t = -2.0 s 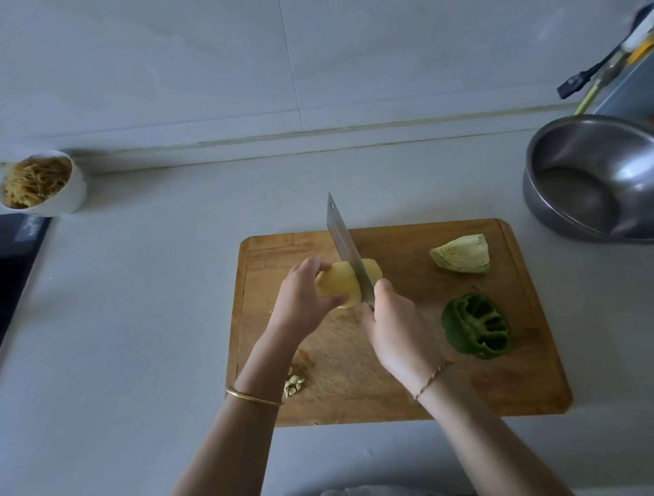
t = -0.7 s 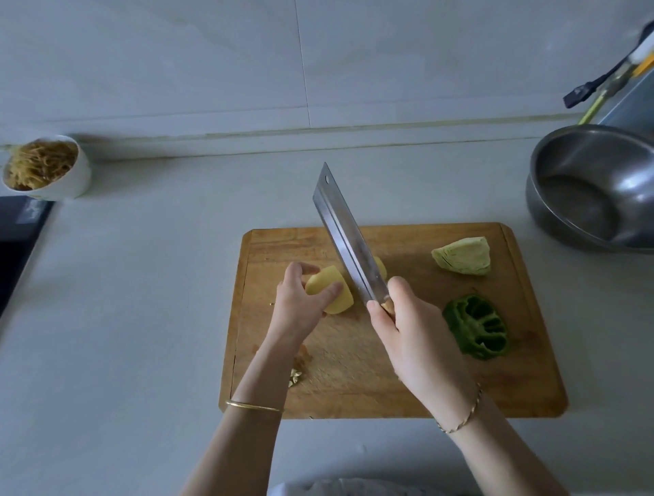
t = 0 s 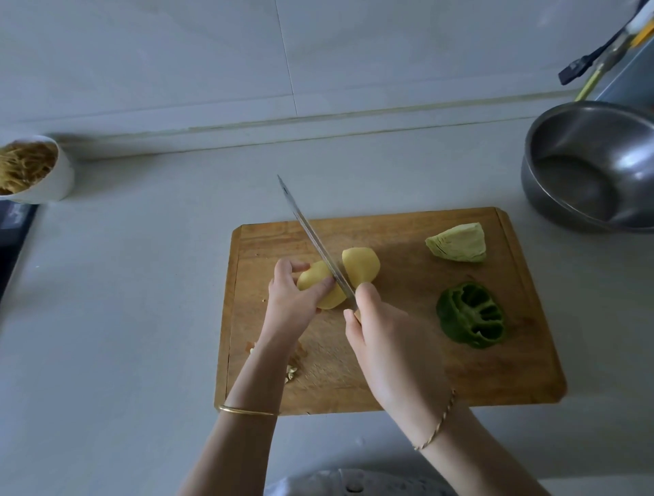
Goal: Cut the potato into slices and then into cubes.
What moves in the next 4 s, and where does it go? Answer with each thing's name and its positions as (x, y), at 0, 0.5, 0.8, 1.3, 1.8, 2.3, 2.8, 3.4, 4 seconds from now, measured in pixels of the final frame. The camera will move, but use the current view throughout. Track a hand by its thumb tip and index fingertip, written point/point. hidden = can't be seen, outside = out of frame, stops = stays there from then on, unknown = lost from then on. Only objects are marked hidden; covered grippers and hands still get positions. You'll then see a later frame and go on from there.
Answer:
cleaver with wooden handle: (327, 258) (326, 256) (331, 251) (328, 247) (326, 257) (343, 252) (338, 241) (335, 250) (331, 245)
right hand: (343, 319)/(358, 317) (343, 309)/(357, 310) (347, 289)/(362, 295) (346, 287)/(359, 292) (342, 297)/(351, 298) (365, 293)/(385, 311) (364, 285)/(388, 306) (357, 291)/(376, 311) (353, 285)/(367, 300)

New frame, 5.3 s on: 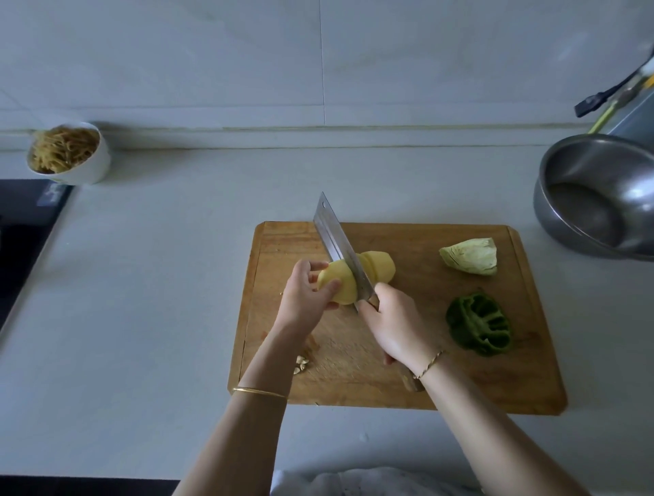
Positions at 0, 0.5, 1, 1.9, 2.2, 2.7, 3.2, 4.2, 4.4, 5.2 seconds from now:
cleaver with wooden handle: (345, 256) (367, 259) (362, 251) (347, 246) (340, 256) (353, 265) (352, 251) (340, 258) (335, 257) (364, 253)
peeled potato: (337, 282) (333, 283) (333, 284) (333, 283) (331, 283) (326, 283) (331, 284) (330, 283) (329, 283) (324, 288)
left hand: (335, 275)/(324, 263) (330, 281)/(322, 268) (334, 280)/(321, 265) (333, 278)/(322, 265) (333, 278)/(322, 266) (325, 280)/(316, 269) (331, 280)/(317, 267) (331, 279)/(318, 268) (332, 280)/(318, 269) (325, 286)/(314, 273)
right hand: (359, 296)/(370, 313) (386, 296)/(394, 304) (376, 290)/(393, 309) (361, 284)/(373, 289) (352, 292)/(359, 303) (363, 299)/(375, 317) (367, 292)/(384, 312) (355, 292)/(362, 295) (349, 290)/(356, 297) (378, 293)/(385, 309)

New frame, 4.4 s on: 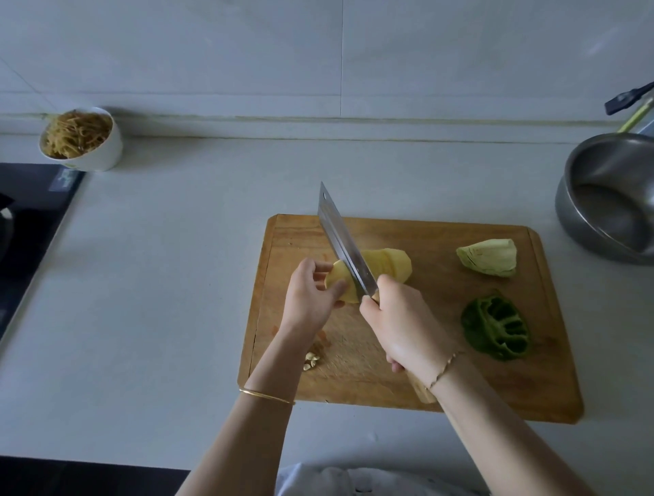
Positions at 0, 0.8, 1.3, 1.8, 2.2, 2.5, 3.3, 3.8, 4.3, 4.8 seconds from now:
cleaver with wooden handle: (350, 254) (380, 251) (361, 255) (357, 250) (353, 256) (344, 251) (388, 243) (372, 256) (364, 253) (359, 260)
right hand: (364, 288)/(372, 296) (394, 292)/(400, 309) (377, 298)/(396, 317) (375, 289)/(381, 289) (369, 291)/(377, 299) (356, 286)/(364, 299) (401, 286)/(411, 306) (386, 297)/(403, 316) (379, 288)/(393, 305) (372, 295)/(380, 305)

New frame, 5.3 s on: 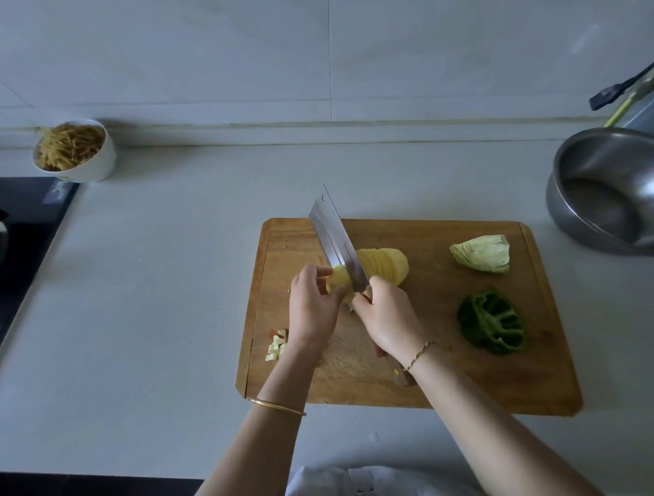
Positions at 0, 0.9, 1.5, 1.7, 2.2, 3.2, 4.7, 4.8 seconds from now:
cleaver with wooden handle: (342, 252) (365, 262) (355, 260) (350, 261) (333, 250) (386, 242) (345, 254) (345, 253)
right hand: (356, 291)/(366, 305) (379, 302)/(396, 323) (370, 295)/(382, 312) (366, 296)/(375, 309) (345, 285)/(354, 296) (398, 284)/(404, 298) (361, 290)/(368, 289) (363, 289)/(368, 288)

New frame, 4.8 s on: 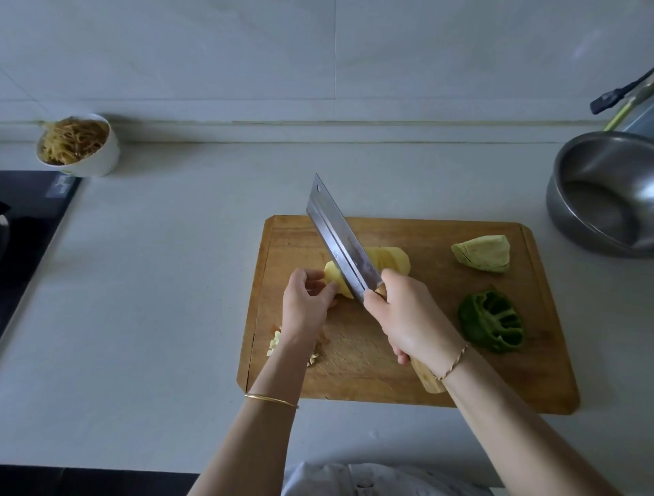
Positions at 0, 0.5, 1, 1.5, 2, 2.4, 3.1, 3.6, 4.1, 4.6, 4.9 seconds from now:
cleaver with wooden handle: (348, 251) (340, 248) (328, 238) (346, 253) (407, 227) (403, 237) (399, 234) (400, 234) (401, 237) (399, 238) (394, 240)
peeled potato: (336, 277) (336, 277) (333, 278) (336, 280) (350, 277) (359, 268) (341, 274) (354, 272) (362, 268) (359, 267) (355, 264)
left hand: (334, 281)/(323, 271) (332, 281)/(323, 272) (334, 284)/(324, 274) (342, 285)/(328, 274) (354, 297)/(342, 251) (367, 292)/(359, 238) (356, 294)/(341, 250) (364, 296)/(352, 249) (377, 292)/(358, 239) (373, 294)/(352, 249) (373, 290)/(350, 249)
right hand: (366, 286)/(371, 285) (359, 281)/(365, 279) (346, 273)/(351, 270) (358, 289)/(365, 305) (423, 273)/(432, 291) (420, 280)/(434, 297) (415, 277)/(430, 294) (416, 278)/(432, 294) (417, 279)/(435, 296) (415, 279)/(428, 297) (410, 281)/(424, 300)

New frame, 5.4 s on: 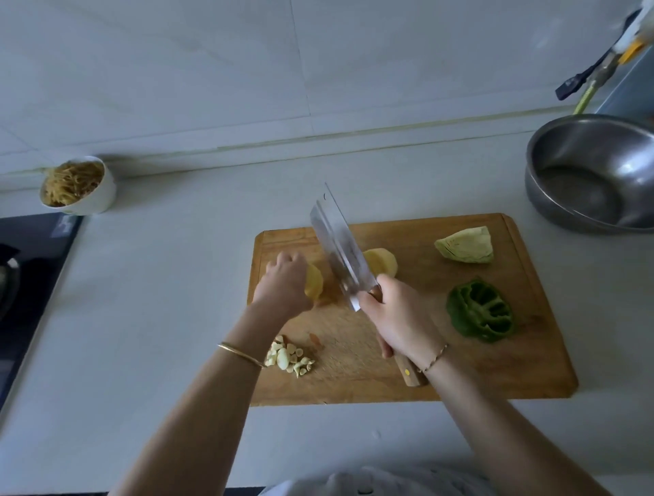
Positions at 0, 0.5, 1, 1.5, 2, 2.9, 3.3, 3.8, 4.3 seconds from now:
cleaver with wooden handle: (346, 258) (323, 260) (329, 269) (344, 274) (293, 281) (306, 279) (297, 267) (284, 266) (279, 261)
peeled potato: (311, 279) (302, 275) (310, 270) (301, 256) (269, 299) (290, 288) (289, 288) stops
left hand: (312, 301)/(302, 257) (311, 286)/(281, 275) (320, 271)/(304, 253) (301, 265)/(300, 238) (261, 292)/(259, 280) (293, 298)/(279, 276) (285, 298)/(278, 283) (284, 296)/(279, 290) (285, 297)/(280, 296)
right hand: (362, 290)/(376, 306) (338, 296)/(352, 308) (343, 303)/(355, 309) (357, 311)/(364, 326) (315, 315)/(329, 328) (323, 312)/(333, 330) (311, 302)/(325, 319) (298, 298)/(306, 308) (292, 297)/(299, 306)

